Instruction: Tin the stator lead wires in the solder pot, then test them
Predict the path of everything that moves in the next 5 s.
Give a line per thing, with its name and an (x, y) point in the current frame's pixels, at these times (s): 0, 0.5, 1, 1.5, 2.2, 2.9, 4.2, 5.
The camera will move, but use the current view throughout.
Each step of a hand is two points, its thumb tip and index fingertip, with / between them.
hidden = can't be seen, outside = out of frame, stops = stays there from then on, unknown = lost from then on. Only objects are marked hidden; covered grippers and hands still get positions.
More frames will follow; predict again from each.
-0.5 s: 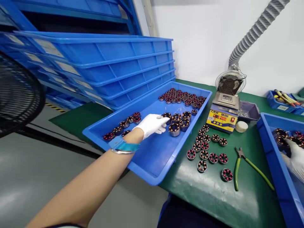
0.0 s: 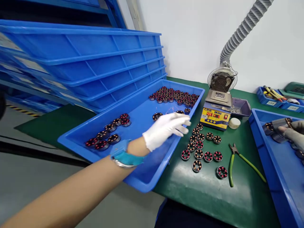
large copper-wound stator: hidden (206, 126) (213, 130) (240, 125) (218, 118) (214, 117) (229, 80) (221, 82)
left hand: (191, 121)/(190, 119) (216, 134)/(212, 121) (207, 137)/(206, 122) unknown

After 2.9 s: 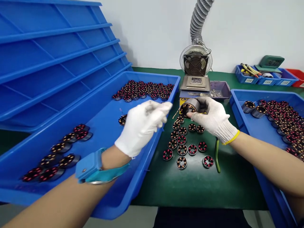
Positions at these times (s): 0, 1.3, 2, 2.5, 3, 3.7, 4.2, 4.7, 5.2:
large copper-wound stator: (189, 108) (203, 60) (195, 64) (194, 58) (175, 113) (197, 80) (192, 63) (200, 59) (205, 64)
left hand: (171, 107)/(167, 115) (194, 143)/(193, 137) (194, 145)/(194, 140) (194, 137)/(193, 130) unknown
right hand: (187, 114)/(192, 103) (202, 67)/(206, 56) (197, 74)/(198, 62) (195, 66)/(198, 52) (168, 116)/(173, 112) (194, 90)/(196, 70) (198, 68)/(193, 65) (202, 67)/(199, 54) (202, 68)/(206, 68)

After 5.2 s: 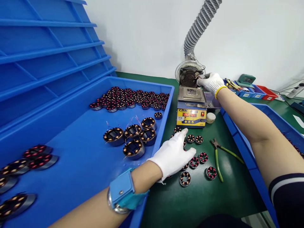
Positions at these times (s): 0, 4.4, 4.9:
large copper-wound stator: (200, 79) (116, 151) (116, 151)
large copper-wound stator: hidden (193, 127) (194, 121)
left hand: (193, 148)/(185, 129) (206, 139)/(192, 111) (199, 134)/(198, 135)
right hand: (198, 81)/(201, 82) (194, 135)/(194, 117) unknown

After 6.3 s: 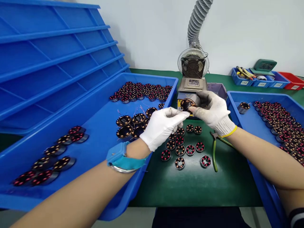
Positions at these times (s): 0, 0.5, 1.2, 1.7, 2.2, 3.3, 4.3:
large copper-wound stator: (190, 103) (197, 65) (192, 68) (185, 72) (175, 110) (200, 73) (199, 75)
left hand: (191, 114)/(184, 119) (202, 138)/(200, 133) (201, 141)/(201, 133) (196, 122)/(187, 108) (186, 113)/(180, 106) (196, 128)/(187, 112) (195, 129)/(188, 113)
right hand: (188, 108)/(195, 94) (196, 73)/(200, 61) (194, 79)/(194, 67) (183, 77)/(190, 65) (171, 103)/(175, 113) (198, 77)/(202, 73) (197, 78)/(201, 72)

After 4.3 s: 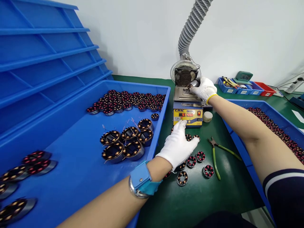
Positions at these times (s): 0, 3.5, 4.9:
large copper-wound stator: (194, 85) (98, 157) (98, 157)
large copper-wound stator: hidden (190, 125) (189, 117)
left hand: (196, 138)/(186, 122) (187, 137)/(184, 140) (182, 121)/(176, 132)

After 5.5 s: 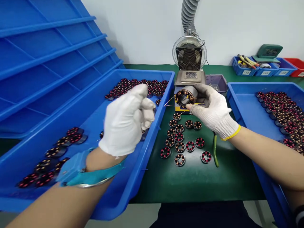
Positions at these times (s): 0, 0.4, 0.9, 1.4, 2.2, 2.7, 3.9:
large copper-wound stator: (186, 97) (184, 100) (192, 91) (194, 55) (194, 51) (171, 91) (199, 64)
right hand: (186, 106)/(192, 86) (185, 110)/(192, 87) (192, 99)/(199, 78) (198, 67)/(194, 48) (196, 64)/(194, 44) unknown

